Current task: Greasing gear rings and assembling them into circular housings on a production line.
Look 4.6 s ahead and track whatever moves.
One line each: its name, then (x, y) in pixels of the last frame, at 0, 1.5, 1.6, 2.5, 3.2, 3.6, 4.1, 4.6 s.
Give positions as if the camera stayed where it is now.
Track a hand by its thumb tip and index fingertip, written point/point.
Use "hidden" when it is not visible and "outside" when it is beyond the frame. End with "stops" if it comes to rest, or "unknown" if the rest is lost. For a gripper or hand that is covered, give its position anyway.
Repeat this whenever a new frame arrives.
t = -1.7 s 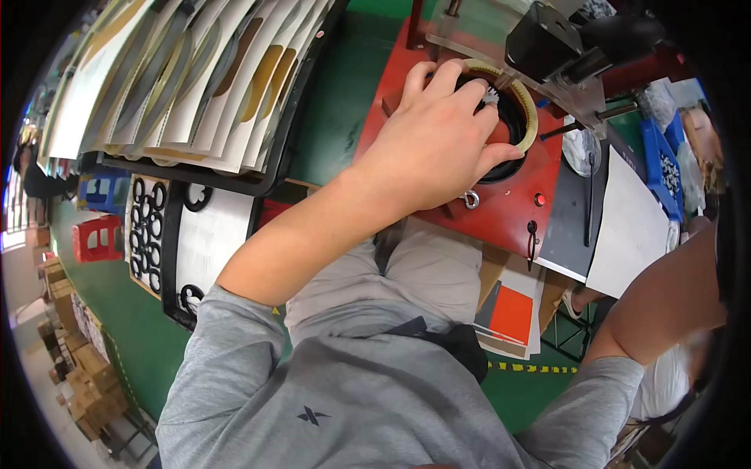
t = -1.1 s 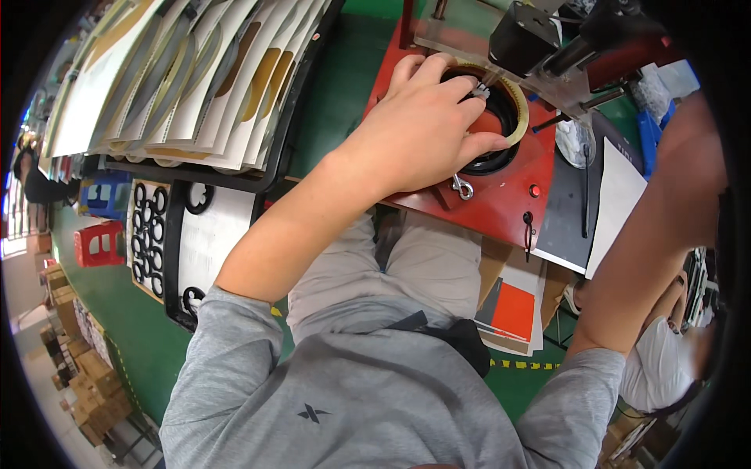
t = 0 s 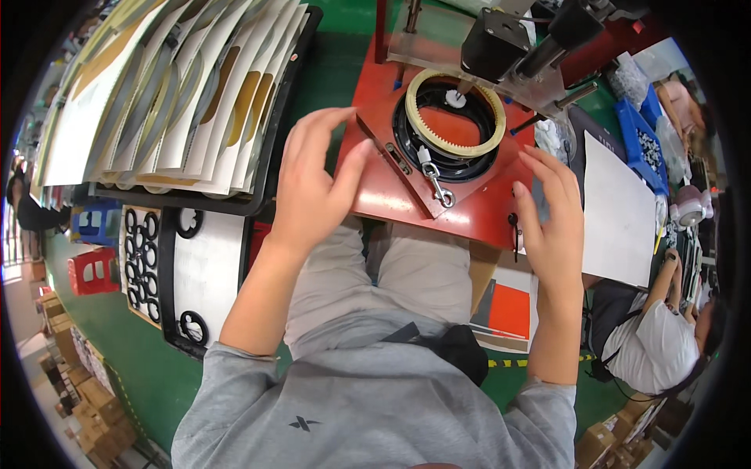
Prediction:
cream gear ring with strap and clip: (455, 111) (449, 111) (450, 112) (449, 125) (451, 126) (449, 130) (450, 126) (455, 128)
left hand: (364, 147)/(351, 117) (407, 161)/(408, 152) (407, 170)/(412, 160) (397, 179)/(412, 153) (413, 124)/(420, 106) (414, 116)/(422, 102) stops
right hand: (520, 187)/(523, 161) (465, 156)/(460, 138) (466, 156)/(461, 138) (449, 174)/(444, 154) (448, 176)/(442, 154) (463, 135)/(479, 105) (456, 116)/(480, 80) (458, 120)/(487, 86)

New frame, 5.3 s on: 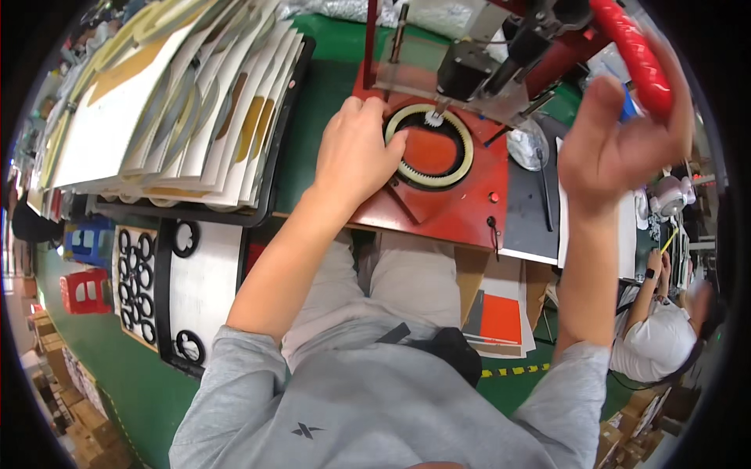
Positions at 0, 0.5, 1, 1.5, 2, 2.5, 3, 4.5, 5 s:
cream gear ring with strap and clip: (428, 145) (416, 152) (478, 221) (530, 224) (574, 229) (609, 233) stops
black circular housing with white pinion: (427, 148) (421, 158) (471, 221) (533, 226) (577, 231) (608, 235) stops
black circular housing with white pinion: (189, 346) (189, 346) (189, 346) (189, 346) (203, 341) (281, 227) (419, 147) stops
cream gear ring with strap and clip: hidden hidden hidden hidden hidden hidden hidden (303, 299) (372, 261)
left hand: (399, 134)/(383, 116) (400, 150)/(387, 153) (436, 264)/(433, 241) (205, 295)/(199, 301) (220, 333)/(209, 338) (303, 232)/(301, 191) (453, 178)/(458, 153) (281, 261)/(292, 281) (341, 237)/(330, 253)

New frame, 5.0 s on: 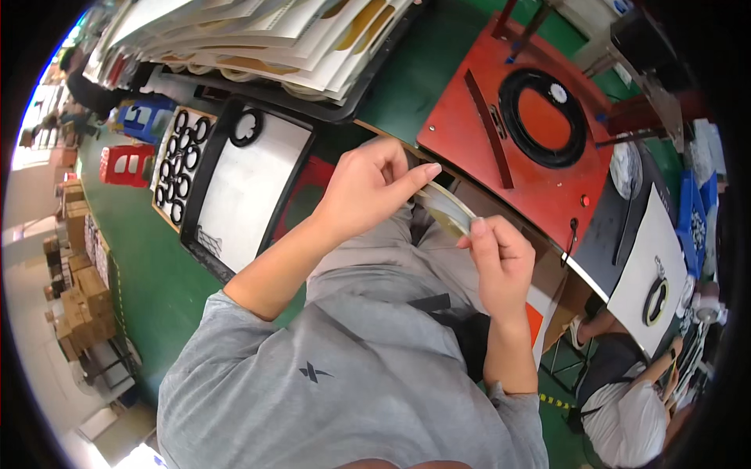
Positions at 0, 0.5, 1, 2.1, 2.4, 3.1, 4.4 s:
cream gear ring with strap and clip: (446, 209) (485, 233) (487, 258) (535, 255) (526, 209) (520, 207) (540, 276)
thin black grease brush: (623, 225) (623, 225) (623, 225) (623, 225) (622, 216) (639, 204) (555, 225)
left hand: (423, 171)/(404, 183) (473, 262)/(492, 191) (438, 229)/(452, 218) (475, 248)/(496, 220) (475, 199)/(491, 172) (469, 193)/(485, 169) (477, 202)/(522, 180)
right hand: (471, 224)/(464, 243) (514, 234)/(502, 259) (528, 265)/(521, 286) (593, 266)/(564, 271) (626, 229)/(630, 235) (641, 219)/(642, 218) (589, 273)/(597, 253)

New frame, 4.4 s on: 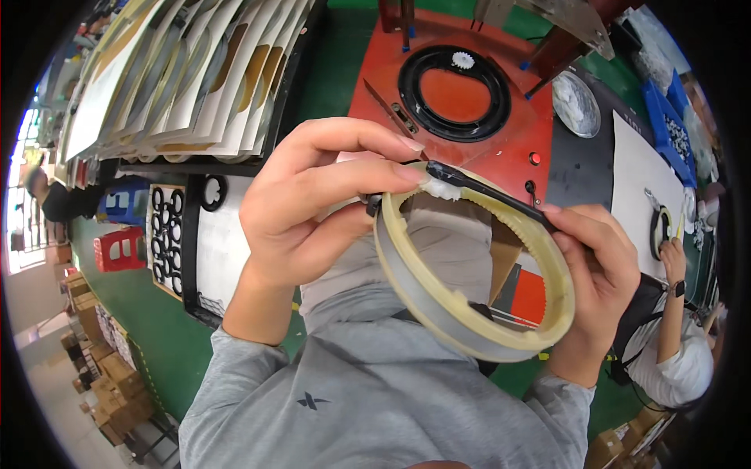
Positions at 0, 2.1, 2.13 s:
cream gear ring with strap and clip: (474, 263) (482, 108) (483, 102)
thin black grease brush: (499, 198) (606, 166) (606, 166)
left hand: (387, 209)/(414, 173) (433, 95)/(408, 91) (434, 92)/(408, 88)
right hand: (554, 236)/(553, 212) (444, 155)/(463, 129) (444, 148)/(463, 124)

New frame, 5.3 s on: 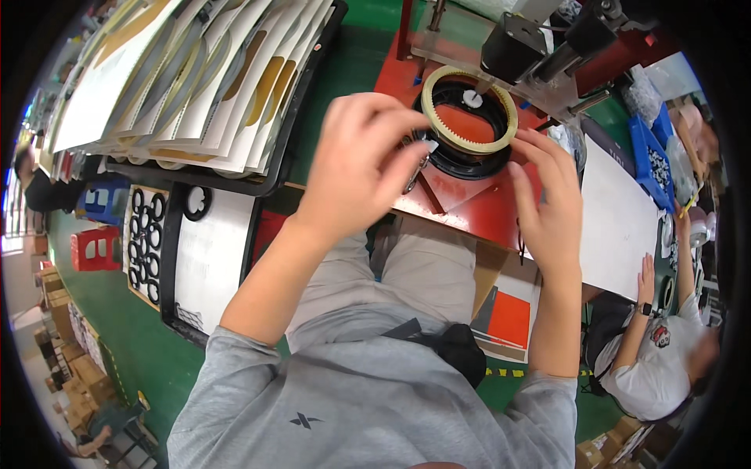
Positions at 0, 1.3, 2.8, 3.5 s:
cream gear ring with strap and clip: (469, 110) (470, 111) (459, 128) (456, 129)
left hand: (415, 148)/(415, 124) (424, 155)/(423, 146) (419, 139)/(416, 124) (431, 116)/(439, 101)
right hand: (518, 170)/(518, 145) (477, 157)/(476, 138) (456, 166)/(455, 150) (480, 133)/(494, 105)

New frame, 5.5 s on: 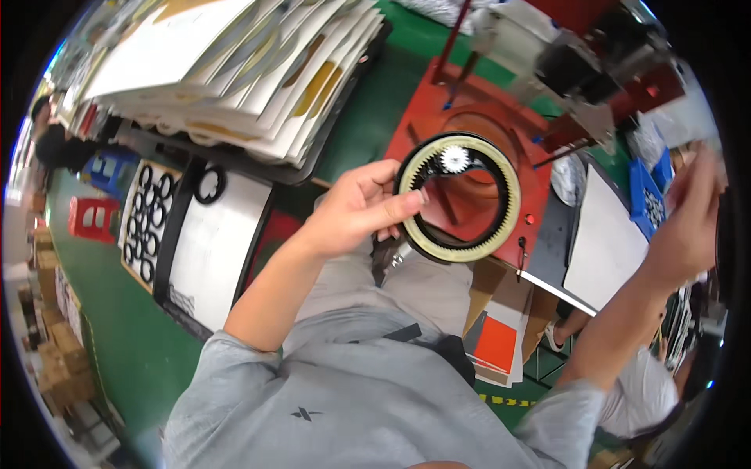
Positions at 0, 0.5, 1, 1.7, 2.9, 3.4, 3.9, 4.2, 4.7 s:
black circular housing with white pinion: (456, 196) (601, 241) (639, 274) (623, 285) stops
cream gear ring with strap and clip: (458, 198) (602, 238) (641, 272) (624, 284) stops
black circular housing with white pinion: (210, 184) (210, 184) (207, 187) (227, 223) (481, 156) stops
cream gear ring with strap and clip: hidden hidden hidden hidden outside outside outside (305, 277) (351, 258)
left hand: (418, 198)/(420, 190) (366, 240)/(371, 242) (222, 210)/(206, 190) (236, 238)/(226, 233) (474, 203)/(493, 183) outside (298, 0)/(199, 19) (313, 283)/(263, 264) (323, 230)/(338, 247)

